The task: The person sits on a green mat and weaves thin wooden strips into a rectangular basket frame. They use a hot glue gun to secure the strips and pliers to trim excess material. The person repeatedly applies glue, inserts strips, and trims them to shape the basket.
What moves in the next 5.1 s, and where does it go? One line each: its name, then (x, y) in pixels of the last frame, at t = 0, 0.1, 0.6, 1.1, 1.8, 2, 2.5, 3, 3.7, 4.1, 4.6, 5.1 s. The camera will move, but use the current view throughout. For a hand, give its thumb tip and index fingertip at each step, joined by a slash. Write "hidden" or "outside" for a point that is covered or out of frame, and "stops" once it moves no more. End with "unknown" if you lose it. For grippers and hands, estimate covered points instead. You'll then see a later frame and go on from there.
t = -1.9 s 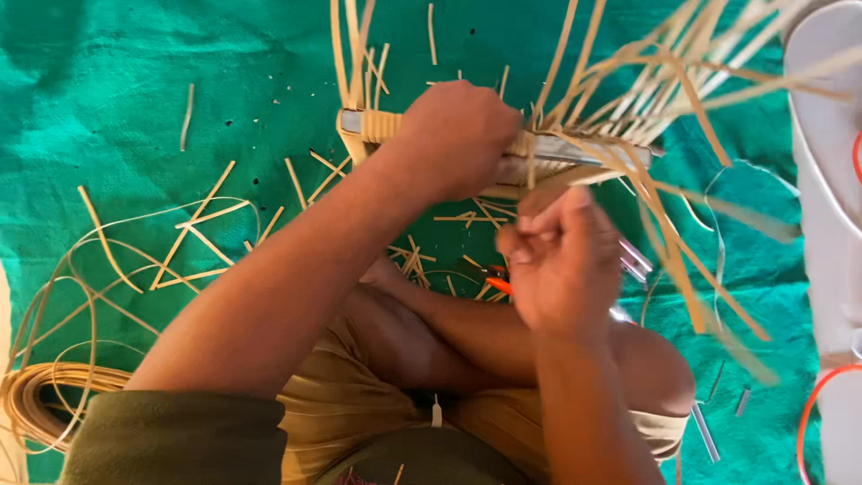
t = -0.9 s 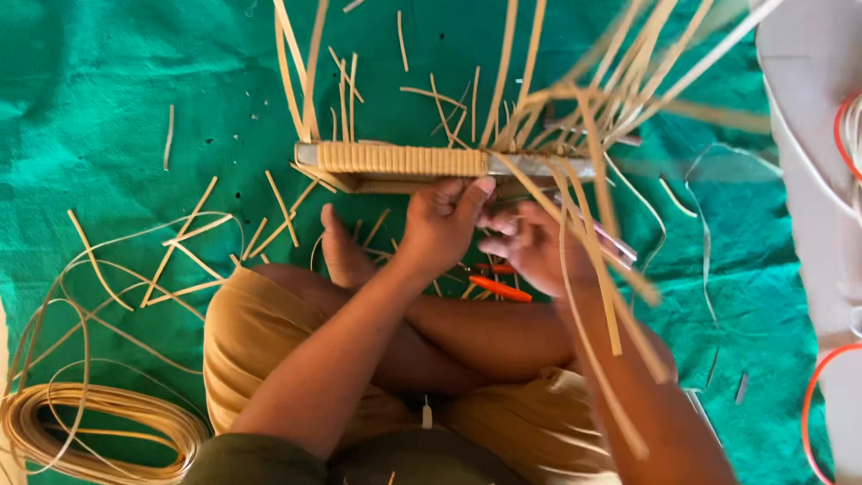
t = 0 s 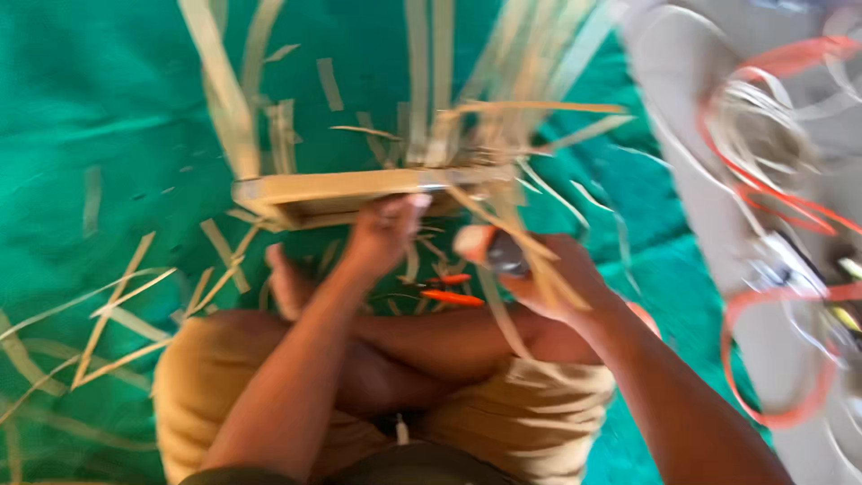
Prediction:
woven rectangular basket frame: (374, 191) (374, 196) (401, 196) (393, 201) (388, 196) (390, 196) (391, 193) (391, 191) (387, 191) (386, 191) (395, 184) (387, 194)
orange pneumatic staple gun: (501, 253) (514, 264) (500, 170) (494, 168) (477, 164) (488, 154) (528, 138) (496, 154) (487, 152) (481, 153) (482, 143) (516, 163)
left hand: (424, 198)/(422, 228) (417, 195)/(414, 228) (424, 212)/(417, 239) (425, 215)/(413, 244) (423, 211)/(407, 241) (425, 207)/(402, 236) (421, 200)/(408, 231) (424, 199)/(407, 228) (421, 202)/(426, 226) (421, 202)/(437, 212) (420, 198)/(406, 229) (422, 201)/(413, 231)
right hand: (506, 277)/(516, 255) (513, 259)/(530, 271) (510, 209)/(509, 161) (513, 210)/(517, 169) (506, 195)/(526, 172) (501, 199)/(540, 158) (538, 187)/(562, 138) (507, 192)/(512, 151) (500, 192)/(511, 167) (496, 193)/(495, 156) (498, 186)/(493, 137) (532, 212)/(528, 162)

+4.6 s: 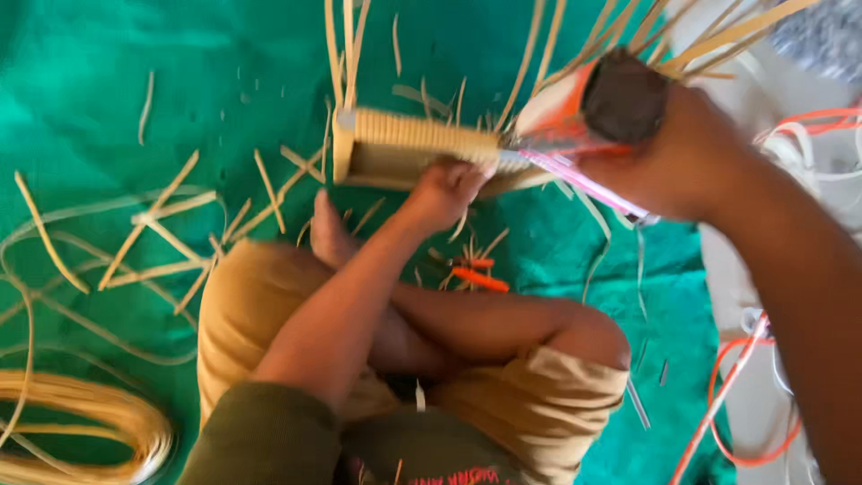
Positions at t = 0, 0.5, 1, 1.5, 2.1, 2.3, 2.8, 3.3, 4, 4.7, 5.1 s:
woven rectangular basket frame: (465, 150) (458, 156) (462, 157) (462, 155) (460, 147) (460, 147) (461, 148) (462, 152) (462, 157) (450, 166) (459, 158)
orange pneumatic staple gun: (593, 117) (622, 142) (617, 144) (618, 214) (538, 241) (546, 248) stops
orange-handled cutting pliers: (471, 272) (471, 272) (471, 272) (471, 272) (471, 272) (467, 270) (457, 264) (490, 249) (559, 234) (559, 179) (560, 231)
left hand: (488, 168)/(463, 196) (490, 170)/(474, 198) (493, 176)/(477, 206) (472, 144)/(484, 166) (460, 128)/(473, 159) (464, 131)/(476, 168) (466, 128)/(464, 165) (462, 132)/(478, 169) (461, 148)/(484, 196) (460, 155)/(491, 189) (464, 147)/(476, 181)
right hand: (588, 165)/(589, 118) (622, 193)/(623, 147) (613, 188)/(618, 163) (621, 256)/(636, 230) (543, 218)/(544, 208) (451, 277)/(450, 259) (455, 270)/(453, 259) (481, 266)/(503, 226) (567, 260)/(543, 222) (544, 192)/(569, 203) (535, 246)/(539, 260)

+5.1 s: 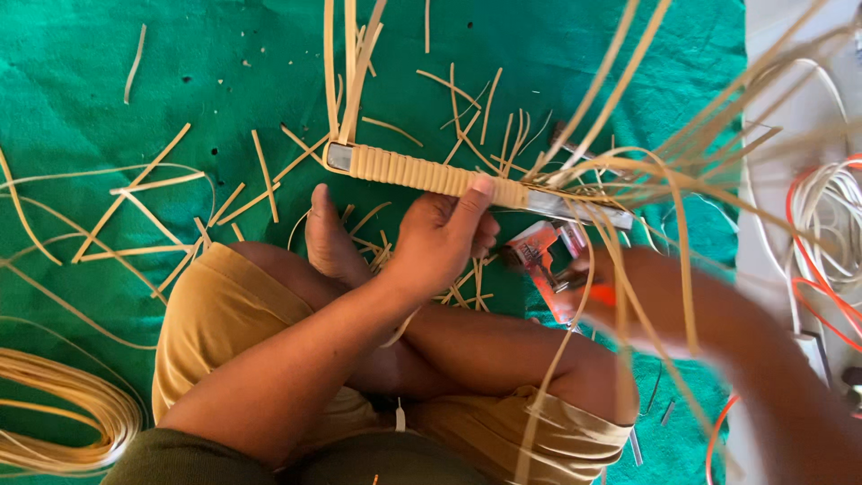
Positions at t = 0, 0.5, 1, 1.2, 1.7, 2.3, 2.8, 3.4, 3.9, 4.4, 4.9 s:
woven rectangular basket frame: (478, 190) (484, 190) (492, 193) (490, 191) (483, 201) (480, 189) (484, 152) (495, 149) (488, 172) (493, 189) (494, 194)
orange-handled cutting pliers: (586, 288) (484, 275) stops
left hand: (486, 180)/(495, 219) (486, 182)/(492, 236) (529, 216)/(530, 176) (522, 203)/(526, 200) (515, 225)/(481, 203) (513, 212)/(487, 204) (510, 166)/(488, 130) (520, 155)/(513, 124) (508, 193)/(507, 158) (516, 207)/(517, 176) (518, 212)/(515, 179)
right hand: (553, 303)/(554, 313) (536, 256)/(550, 216) (540, 247)/(565, 195) (552, 244)/(564, 200) (536, 272)/(511, 282) (579, 188)/(532, 241) (545, 235)/(515, 267) (516, 169)/(488, 207) (500, 178)/(466, 174) (459, 211)/(452, 211) (502, 193)/(476, 208)

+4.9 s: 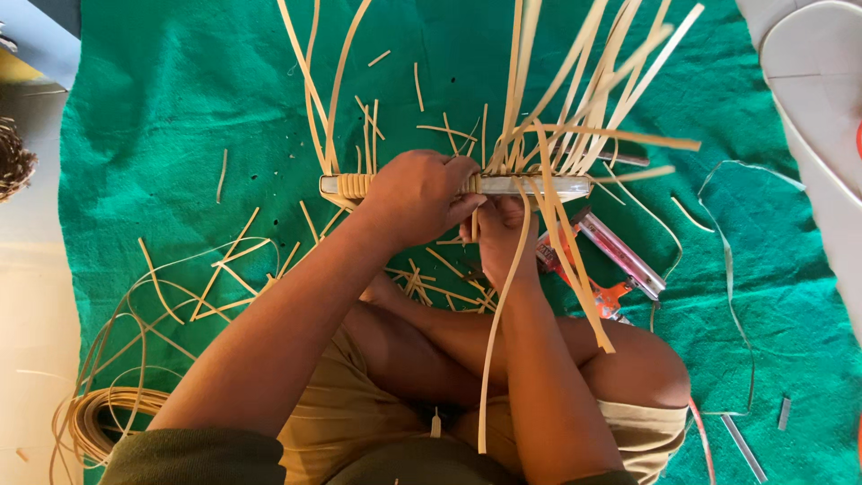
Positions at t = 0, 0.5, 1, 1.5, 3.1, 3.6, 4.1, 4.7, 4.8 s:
woven rectangular basket frame: (455, 189) (453, 187) (453, 180) (453, 177) (448, 181) (455, 187) (453, 205) stops
orange pneumatic staple gun: (597, 267) (597, 267) (597, 267) (597, 267) (599, 264) (581, 251) (613, 224) (587, 185) (589, 184)
left hand: (477, 197)/(471, 173) (477, 201)/(461, 176) (475, 194)/(461, 173) (476, 185)/(466, 168) (486, 188)/(489, 209) (489, 203)/(491, 222) (486, 219)/(479, 250) (486, 222)/(489, 241) (486, 222)/(488, 242)
right hand: (479, 193)/(460, 209) (502, 190)/(477, 212) (512, 221)/(505, 251) (481, 202)/(481, 232) (546, 253)/(555, 261) (574, 272)/(584, 272) (588, 268)/(618, 249) (572, 234)/(595, 194) (574, 234)/(597, 196)

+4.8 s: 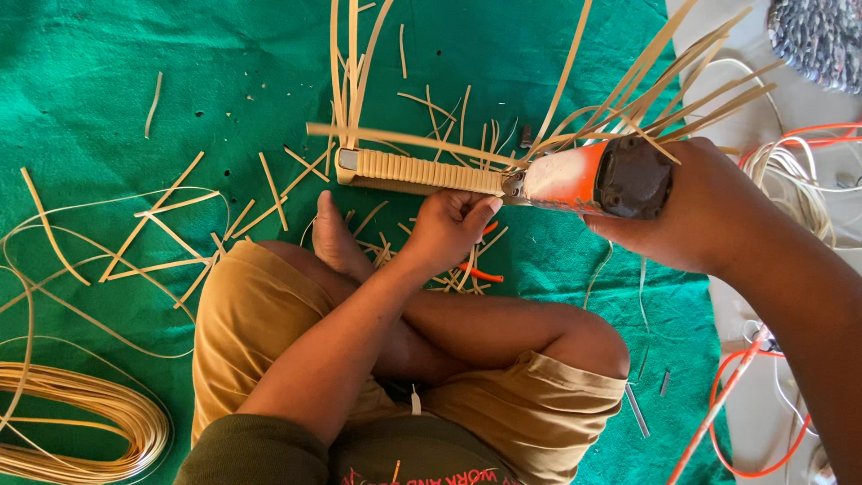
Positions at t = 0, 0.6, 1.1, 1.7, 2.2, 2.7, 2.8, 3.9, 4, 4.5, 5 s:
woven rectangular basket frame: (461, 181) (466, 179) (460, 179) (410, 172) (402, 177) (405, 165) (405, 163) (401, 167) (398, 166) (396, 178) (400, 161)
orange pneumatic staple gun: (595, 179) (629, 179) (556, 259) (549, 248) stops
orange-handled cutting pliers: (474, 259) (474, 259) (474, 259) (474, 259) (472, 262) (469, 268) (455, 266) (444, 247) (434, 226) stops
left hand: (494, 201)/(492, 221) (494, 198)/(484, 222) (501, 201)/(497, 205) (436, 158)/(444, 176) (408, 181)/(385, 186) (455, 204)/(435, 161) (463, 189)/(435, 165) (437, 177)/(432, 172) (434, 178)/(427, 178) (430, 200)/(405, 185) (430, 183)/(421, 170)
right hand: (594, 223)/(614, 191) (616, 225)/(635, 199) (560, 269)/(573, 262) (507, 238)/(510, 231) (472, 250)/(465, 242) (484, 249)/(437, 266) (477, 246)/(420, 264) (462, 235)/(466, 228) (455, 223)/(422, 225) (437, 184)/(418, 196) (450, 115)/(428, 162)

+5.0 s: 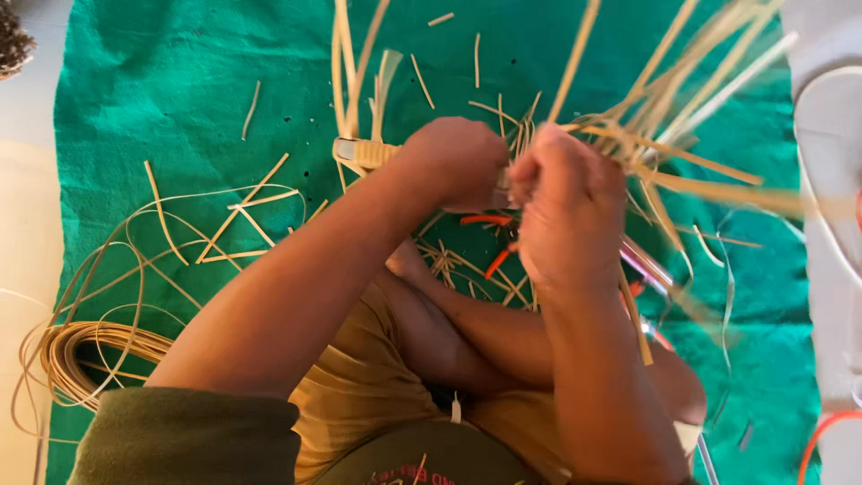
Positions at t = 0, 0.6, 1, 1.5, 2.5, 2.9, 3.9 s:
woven rectangular basket frame: (471, 172) (481, 140) (482, 142) (480, 164) (481, 170) (480, 168) (481, 161)
left hand: (500, 196)/(492, 182) (491, 151)/(480, 127) (516, 153)/(510, 131) (517, 176)/(506, 154) (512, 188)/(504, 158) (510, 184)/(496, 162) (508, 176)/(498, 154)
right hand: (531, 133)/(503, 179) (511, 161)/(499, 194) (500, 177)/(491, 179) (478, 213)/(489, 196) (515, 174)/(497, 185) (536, 149)/(539, 151) (558, 197)/(515, 205)

